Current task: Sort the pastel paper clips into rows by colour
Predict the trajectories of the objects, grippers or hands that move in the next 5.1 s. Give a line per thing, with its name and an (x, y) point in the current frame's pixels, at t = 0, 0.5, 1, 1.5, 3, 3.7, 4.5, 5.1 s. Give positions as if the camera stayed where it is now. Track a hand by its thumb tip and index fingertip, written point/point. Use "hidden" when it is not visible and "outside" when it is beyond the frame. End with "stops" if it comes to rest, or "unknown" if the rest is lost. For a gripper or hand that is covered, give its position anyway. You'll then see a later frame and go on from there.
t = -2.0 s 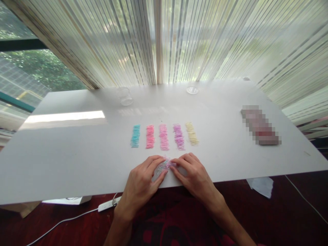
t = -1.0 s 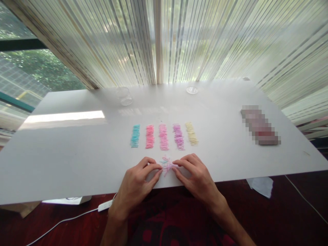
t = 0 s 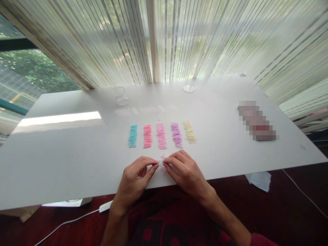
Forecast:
teal paper clip: hidden hidden (159, 165) (154, 165) (132, 149) stops
left hand: (156, 165)/(159, 165) (159, 167)/(160, 163) (157, 168)/(159, 165) (152, 166)/(154, 167) (131, 154)/(132, 150) (143, 163)/(144, 160) (155, 169)/(157, 169) (157, 170)/(160, 170)
right hand: (166, 163)/(162, 164) (168, 162)/(164, 163) (164, 165)/(159, 166) (163, 165)/(160, 167) (173, 159)/(170, 162) (173, 159)/(170, 162) (169, 165)/(165, 162) (167, 168)/(164, 168)

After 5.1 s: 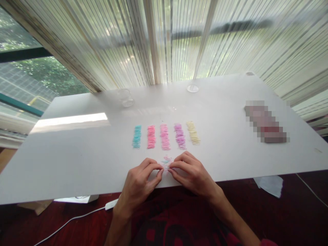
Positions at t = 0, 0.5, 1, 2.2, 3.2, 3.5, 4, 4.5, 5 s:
yellow paper clip: hidden hidden (169, 166) (198, 144) (195, 146) stops
right hand: (171, 169)/(167, 169) (170, 170)/(167, 167) (171, 167)/(169, 168) (202, 147)/(199, 146) (198, 149)/(195, 150) (201, 150)/(196, 148) (201, 150)/(197, 148) (197, 148)/(197, 149) (195, 149)/(193, 147)

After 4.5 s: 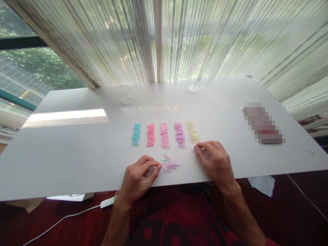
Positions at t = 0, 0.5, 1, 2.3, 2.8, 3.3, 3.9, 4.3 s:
teal paper clip: hidden hidden hidden hidden hidden (168, 163) (165, 163) (145, 157)
left hand: (159, 167)/(160, 168) (159, 167)/(160, 167) (159, 167)/(160, 168) (167, 167)/(169, 166) (168, 164)/(169, 162) (166, 164)/(167, 164) (163, 165)/(165, 164) (142, 158)/(144, 158)
right hand: (197, 147)/(196, 148) (194, 148)/(193, 147) (197, 150)/(195, 148) (177, 164)/(174, 165) (176, 164)/(173, 164) (177, 163)/(174, 163) stops

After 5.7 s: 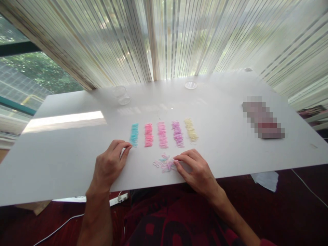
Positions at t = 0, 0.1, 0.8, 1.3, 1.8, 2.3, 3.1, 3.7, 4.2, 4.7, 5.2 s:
teal paper clip: hidden hidden hidden hidden hidden hidden hidden (169, 168) (169, 168) (134, 146) (132, 143)
left hand: (129, 147)/(130, 146) (130, 146)/(130, 145) (155, 168)/(156, 164) (162, 171)/(164, 170) (161, 172)/(164, 172) (160, 171)/(163, 170) (166, 171)/(170, 168) (166, 170)/(168, 170) (167, 170)/(169, 170) (131, 148)/(133, 146) (129, 145)/(129, 142)
right hand: (177, 161)/(173, 161) (177, 161)/(173, 161) (175, 165)/(172, 163) (172, 169)/(168, 168) (172, 168)/(169, 169) (172, 171)/(169, 167) (173, 169)/(171, 169) (175, 169)/(172, 170) (175, 169)/(173, 170) (176, 167)/(173, 167) (177, 167)/(173, 168)

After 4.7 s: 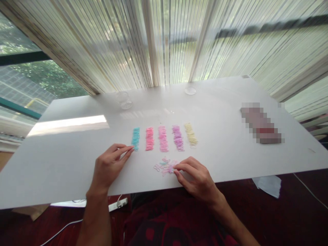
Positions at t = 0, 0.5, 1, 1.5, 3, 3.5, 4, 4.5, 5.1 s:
left hand: (132, 151)/(134, 149) (130, 148)/(131, 145) (131, 148)/(131, 146) (156, 171)/(158, 165) (169, 170)/(172, 168) (167, 170)/(170, 170) (164, 169)/(167, 168) (167, 168)/(169, 166) (167, 167)/(170, 163)
right hand: (177, 171)/(173, 171) (177, 170)/(174, 171) (177, 170)/(174, 172) (182, 164)/(177, 164) (178, 171)/(175, 171) (179, 170)/(176, 171) (179, 167)/(176, 169) (179, 167)/(176, 168) (178, 164)/(175, 164)

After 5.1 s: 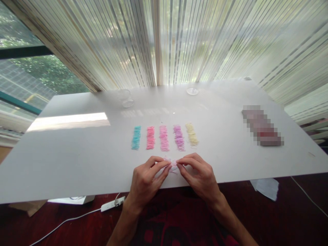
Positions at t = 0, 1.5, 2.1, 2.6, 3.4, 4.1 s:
pink paper clip: (172, 164) (164, 150) stops
left hand: (168, 167)/(171, 163) (161, 151)/(161, 149) (160, 151)/(162, 150) (162, 159)/(166, 154) (165, 162)/(170, 160) (170, 166)/(173, 163)
right hand: (180, 164)/(176, 164) (179, 158)/(176, 159) (179, 158)/(176, 159) (173, 165)/(172, 163) (174, 164)/(171, 165) (176, 163)/(172, 163)

